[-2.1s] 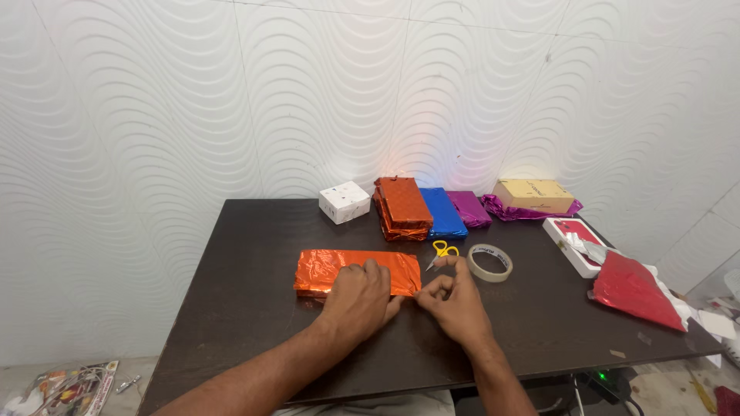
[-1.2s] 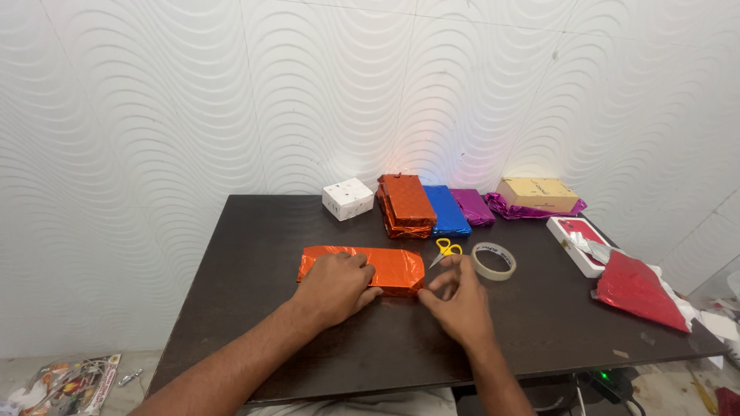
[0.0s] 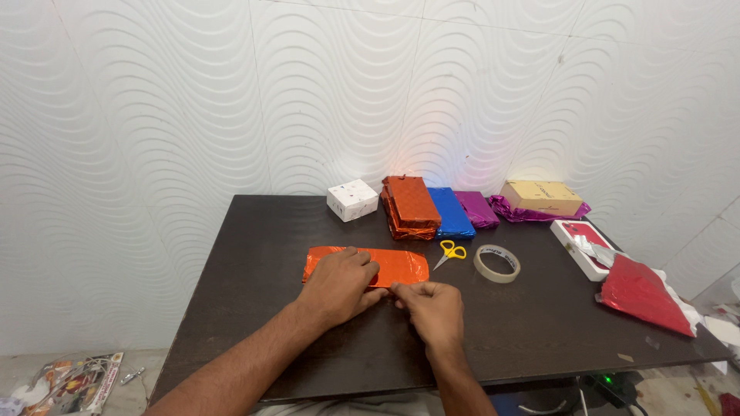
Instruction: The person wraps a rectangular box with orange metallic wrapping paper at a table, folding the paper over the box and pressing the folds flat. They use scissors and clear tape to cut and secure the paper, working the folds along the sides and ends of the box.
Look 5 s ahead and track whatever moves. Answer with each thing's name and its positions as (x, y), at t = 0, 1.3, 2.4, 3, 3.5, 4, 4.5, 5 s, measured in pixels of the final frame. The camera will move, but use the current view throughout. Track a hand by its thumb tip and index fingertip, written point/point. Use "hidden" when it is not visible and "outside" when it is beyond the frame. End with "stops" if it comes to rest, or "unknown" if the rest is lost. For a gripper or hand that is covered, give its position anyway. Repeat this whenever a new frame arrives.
yellow-handled scissors: (450, 252) (450, 252) (450, 252) (433, 250) (453, 221) (535, 242) (520, 233) (528, 242)
left hand: (381, 297)/(366, 280) (384, 297)/(368, 279) (341, 267)/(323, 216) (339, 250)/(319, 215) (363, 236)/(353, 222) (485, 288)/(480, 246) (479, 269)/(476, 253) (453, 267)/(456, 262)
right hand: (396, 284)/(399, 301) (407, 303)/(435, 285) (482, 248)/(488, 237) (442, 232)/(445, 229) (446, 210)/(460, 208) (543, 229)/(549, 227) (528, 221)/(524, 224) (525, 230)/(526, 225)

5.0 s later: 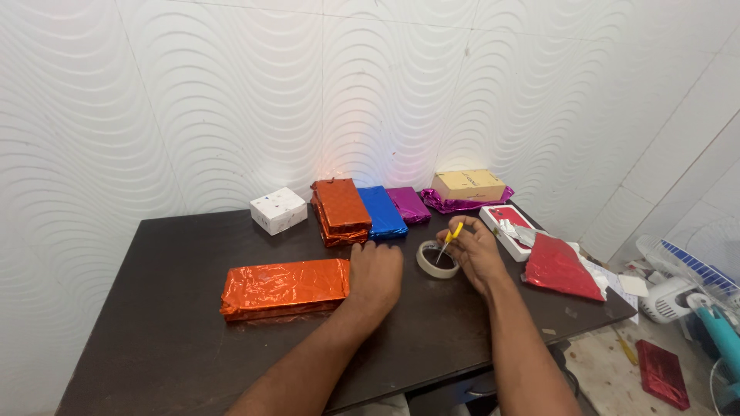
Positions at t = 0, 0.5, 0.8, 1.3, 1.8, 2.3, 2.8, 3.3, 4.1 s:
yellow-handled scissors: (450, 237) (411, 233) (413, 239) (407, 247) (408, 247) (412, 243) (412, 243) (411, 246) (390, 254)
roll of clear tape: (438, 260) (427, 264) (423, 264) (425, 265) stops
left hand: (387, 269)/(390, 264) (384, 266)/(381, 270) (378, 269)/(376, 271) (381, 271)/(378, 273) (380, 270)/(378, 274) (394, 254)/(389, 250) (411, 267)/(410, 263) (407, 263)/(405, 259) (383, 232)/(379, 227)
right hand: (450, 224)/(452, 219) (412, 226)/(412, 211) (417, 231)/(417, 214) (403, 252)/(403, 226) (404, 245)/(405, 226) (410, 233)/(409, 226) (406, 238)/(405, 225) (407, 240)/(403, 225) (434, 220)/(430, 219)

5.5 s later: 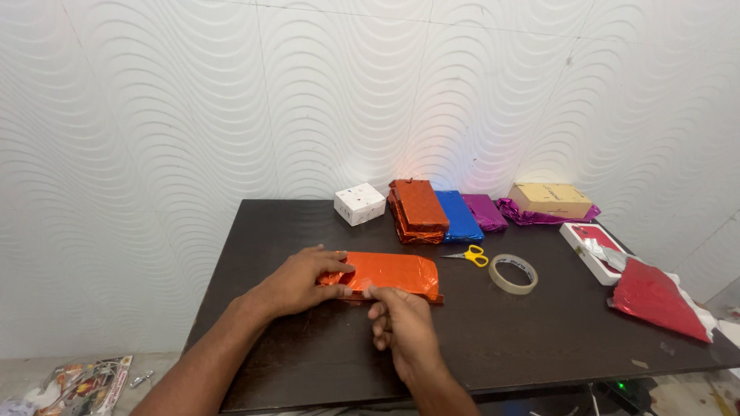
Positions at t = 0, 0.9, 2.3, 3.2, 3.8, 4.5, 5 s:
long box wrapped in orange foil: (378, 276) (387, 273) (393, 270) (389, 273) (375, 271) (364, 274) (371, 243)
left hand: (349, 294)/(350, 268) (355, 295)/(337, 231) (361, 293)/(338, 235) (360, 295)/(338, 233) (346, 300)/(337, 230) (343, 231)/(339, 223) (352, 226)/(340, 231)
right hand: (376, 290)/(369, 300) (384, 287)/(377, 296) (375, 290)/(395, 307) (368, 311)/(371, 261) (464, 282)/(471, 258) (398, 297)/(392, 235) (381, 286)/(397, 218)

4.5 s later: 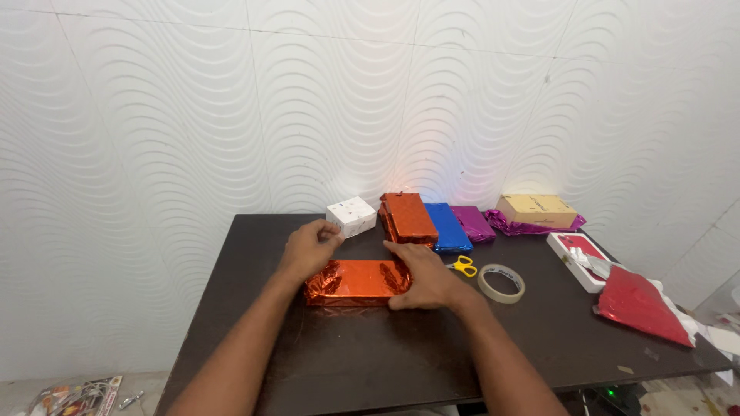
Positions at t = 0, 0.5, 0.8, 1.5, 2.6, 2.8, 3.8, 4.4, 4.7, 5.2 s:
long box wrapped in orange foil: (360, 282) (366, 250) (359, 257) (373, 257) (373, 253) stops
left hand: (338, 240)/(334, 232) (346, 234)/(335, 240) (366, 234)/(345, 244) (365, 246)/(363, 237) (367, 285)/(366, 254) (369, 278)/(363, 258) (371, 278)/(377, 254) (375, 281)/(382, 253) (375, 270)/(378, 253) (376, 267)/(380, 254)
right hand: (393, 303)/(387, 243) (376, 293)/(391, 225) (374, 294)/(397, 230) (400, 258)/(388, 246) (397, 259)/(388, 253) (396, 259)/(388, 253) (377, 280)/(386, 261) (381, 276)/(385, 266) (382, 275)/(385, 266) (381, 277)/(390, 255)

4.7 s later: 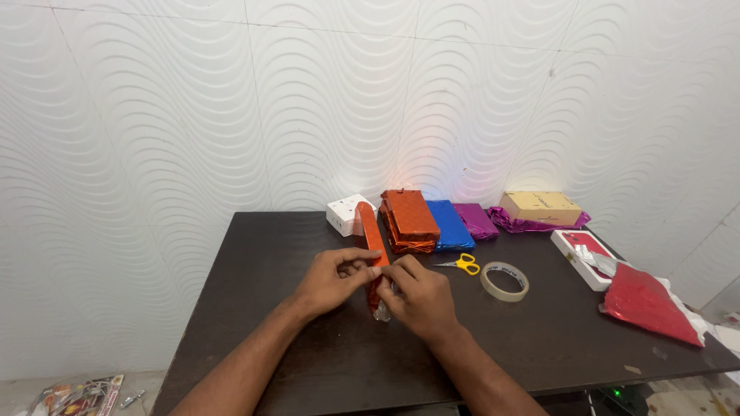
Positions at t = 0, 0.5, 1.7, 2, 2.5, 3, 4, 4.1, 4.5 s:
right hand: (382, 278)/(385, 269) (381, 280)/(389, 257) (382, 279)/(398, 252) (388, 287)/(409, 256) (392, 289)/(405, 261) (392, 275)/(397, 279) (387, 289)/(390, 278) (390, 289)/(390, 276) (391, 284)/(386, 277)

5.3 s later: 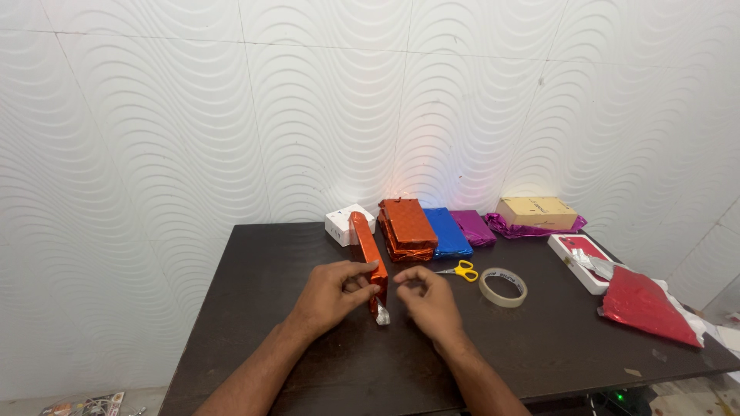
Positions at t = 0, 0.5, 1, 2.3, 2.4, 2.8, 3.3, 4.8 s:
yellow-handled scissors: (460, 270) (460, 270) (460, 270) (483, 256) (507, 247) (507, 298) (519, 304) hidden
roll of clear tape: (502, 288) (502, 288) (502, 288) (502, 288) (502, 288) (505, 284) (502, 294) (489, 297)
left hand: (374, 290)/(375, 266) (374, 289)/(375, 263) (378, 290)/(379, 262) (476, 315)/(469, 304) (487, 309)/(474, 286) (485, 301)/(478, 295) (443, 296)/(441, 294) (443, 296)/(439, 297)
right hand: (402, 293)/(397, 282) (380, 303)/(387, 279) (388, 305)/(391, 279) (492, 261)/(493, 252) (513, 258)/(519, 249) (505, 309)/(512, 299) (522, 315)/(523, 306) (458, 260)/(468, 265)

